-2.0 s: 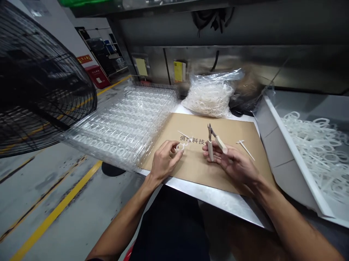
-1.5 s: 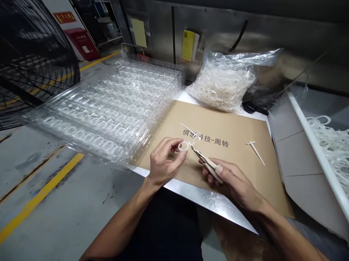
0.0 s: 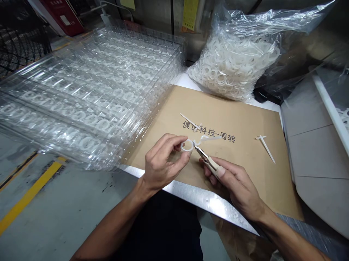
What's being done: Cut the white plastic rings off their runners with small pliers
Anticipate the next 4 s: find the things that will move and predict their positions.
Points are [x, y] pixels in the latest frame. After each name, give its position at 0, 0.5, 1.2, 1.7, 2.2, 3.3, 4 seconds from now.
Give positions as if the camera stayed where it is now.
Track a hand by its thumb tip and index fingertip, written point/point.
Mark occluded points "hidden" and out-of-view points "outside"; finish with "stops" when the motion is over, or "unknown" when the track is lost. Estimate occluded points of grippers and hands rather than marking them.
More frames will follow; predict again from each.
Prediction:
small pliers with cream handles: [208, 160] [208, 160] [214, 150] [209, 151] [210, 151] [216, 148] [215, 146]
white plastic ring: [188, 145] [188, 146] [187, 146] [186, 147] [187, 148] [183, 172] hidden
left hand: [187, 148]/[189, 140] [188, 149]/[190, 141] [192, 153]/[189, 142] [193, 154]/[186, 142] [195, 156]/[187, 145] [185, 174]/[187, 167] [84, 145]/[96, 143]
right hand: [215, 166]/[209, 177] [214, 166]/[206, 176] [216, 161]/[214, 144] [212, 162]/[212, 144] [212, 162]/[213, 144] [216, 160]/[216, 141] [215, 156]/[216, 139]

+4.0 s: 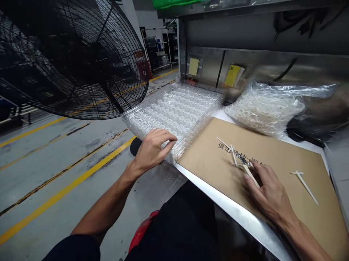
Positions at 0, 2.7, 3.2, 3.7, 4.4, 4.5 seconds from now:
small pliers with cream handles: [247, 167] hidden hidden hidden [261, 161] [260, 161]
white plastic ring: hidden hidden hidden outside [215, 169] [216, 170]
white plastic runner: hidden hidden hidden outside [223, 166] [224, 166]
white plastic ring: hidden hidden hidden outside [233, 166] [234, 166]
left hand: [174, 140]/[177, 141] outside outside outside [213, 172]/[216, 168] [214, 171]/[216, 169]

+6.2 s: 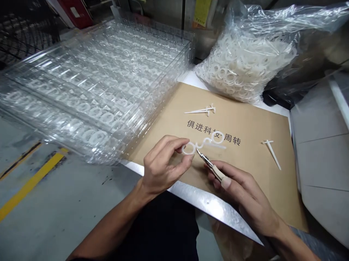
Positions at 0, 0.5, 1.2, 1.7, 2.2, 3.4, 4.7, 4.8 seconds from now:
right hand: [221, 177]/[205, 166] [218, 174]/[209, 176] [219, 174]/[207, 173] [219, 173]/[209, 176] [218, 173]/[208, 177] [219, 173]/[212, 185] [218, 174]/[210, 182] [217, 174]/[209, 181]

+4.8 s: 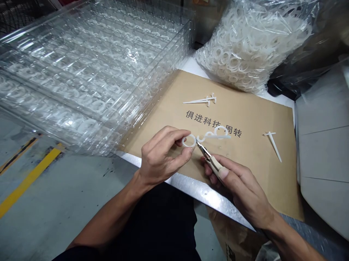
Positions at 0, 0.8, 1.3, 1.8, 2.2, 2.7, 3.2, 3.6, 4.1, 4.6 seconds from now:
small pliers with cream handles: [212, 160] [212, 160] [212, 159] [212, 160] [212, 160] [212, 160] [211, 160] [212, 160] [211, 160] [213, 151]
white plastic runner: [208, 135] [208, 135] [208, 134] [208, 135] [208, 135] [209, 135] [209, 135] [209, 135] [210, 135] [211, 123]
white plastic ring: [221, 132] [221, 132] [221, 131] [221, 132] [221, 132] [221, 132] [222, 132] [222, 132] [224, 133] [228, 140]
right hand: [216, 165]/[207, 173] [216, 164]/[205, 171] [217, 165]/[210, 174] [217, 165]/[211, 176] [216, 165]/[208, 172] [217, 165]/[210, 174] [216, 165]/[206, 171] [216, 165]/[206, 172] [217, 165]/[207, 172] [215, 163]/[213, 148]

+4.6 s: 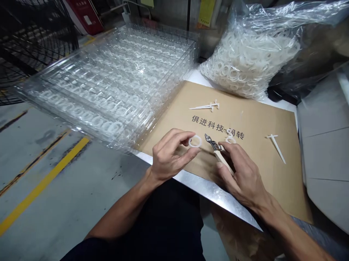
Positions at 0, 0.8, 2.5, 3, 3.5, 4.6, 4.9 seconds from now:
small pliers with cream handles: [217, 150] [237, 139] [231, 142] [231, 142] hidden [253, 137] [262, 138]
white plastic ring: [195, 141] [205, 171] [227, 160] hidden hidden hidden hidden
white plastic runner: [230, 133] [230, 133] [230, 133] hidden hidden [217, 140] [209, 132]
white plastic ring: [231, 141] [231, 141] hidden hidden hidden [208, 143] [206, 142]
left hand: [200, 147]/[196, 137] [212, 179]/[210, 165] [222, 174]/[213, 147] unknown
right hand: [219, 162]/[217, 148] [233, 145]/[242, 128] [233, 166]/[231, 167] [123, 127]/[114, 134] [140, 111]/[136, 110] [247, 149]/[253, 130] [260, 148]/[253, 130]

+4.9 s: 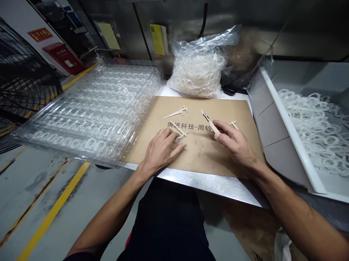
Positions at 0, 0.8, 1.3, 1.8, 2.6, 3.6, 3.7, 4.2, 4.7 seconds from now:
small pliers with cream handles: [212, 125] [220, 121] [209, 134] [195, 147] [195, 147] [199, 141] [197, 140] [194, 143] [193, 143]
white plastic runner: [181, 132] [189, 147] [185, 125] [187, 127] [192, 130] [205, 128] stops
white plastic ring: [178, 140] [179, 150] [175, 130] [176, 136] [178, 138] [178, 139] stops
left hand: [183, 144]/[179, 139] [180, 156]/[184, 145] [179, 132]/[177, 127] [182, 141]/[176, 132] [183, 142]/[178, 133] [184, 144]/[179, 134] [185, 145]/[178, 135] [186, 150]/[179, 136] [186, 149]/[179, 136]
right hand: [215, 133]/[212, 122] [219, 128]/[207, 126] [218, 143]/[203, 142] [205, 149]/[197, 160] [203, 149]/[200, 161] [203, 148]/[199, 145] [201, 150]/[200, 139] [197, 155]/[198, 136] [197, 155]/[199, 136]

